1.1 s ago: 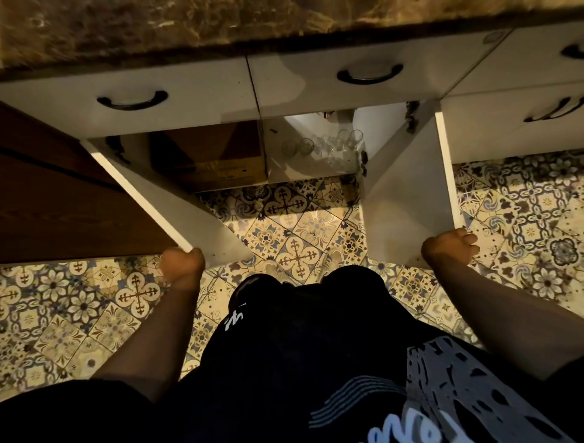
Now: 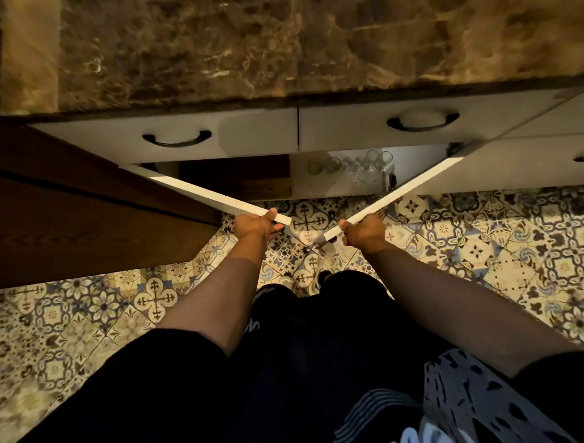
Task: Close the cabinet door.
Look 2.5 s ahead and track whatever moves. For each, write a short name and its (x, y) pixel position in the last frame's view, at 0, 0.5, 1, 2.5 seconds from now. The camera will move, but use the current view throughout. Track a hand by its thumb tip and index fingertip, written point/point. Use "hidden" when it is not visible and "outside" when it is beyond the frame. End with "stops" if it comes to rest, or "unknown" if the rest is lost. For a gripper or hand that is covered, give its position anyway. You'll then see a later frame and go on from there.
white cabinet door: (208, 199) (214, 180) (213, 165) (218, 167)
white cabinet door: (397, 196) (389, 171) (371, 156) (370, 160)
left hand: (277, 212)/(270, 219) (273, 198)/(277, 200) (276, 177)/(277, 176) (289, 194)/(289, 198)
right hand: (337, 220)/(346, 227) (323, 194)/(331, 200) (323, 174)/(322, 173) (322, 187)/(324, 192)

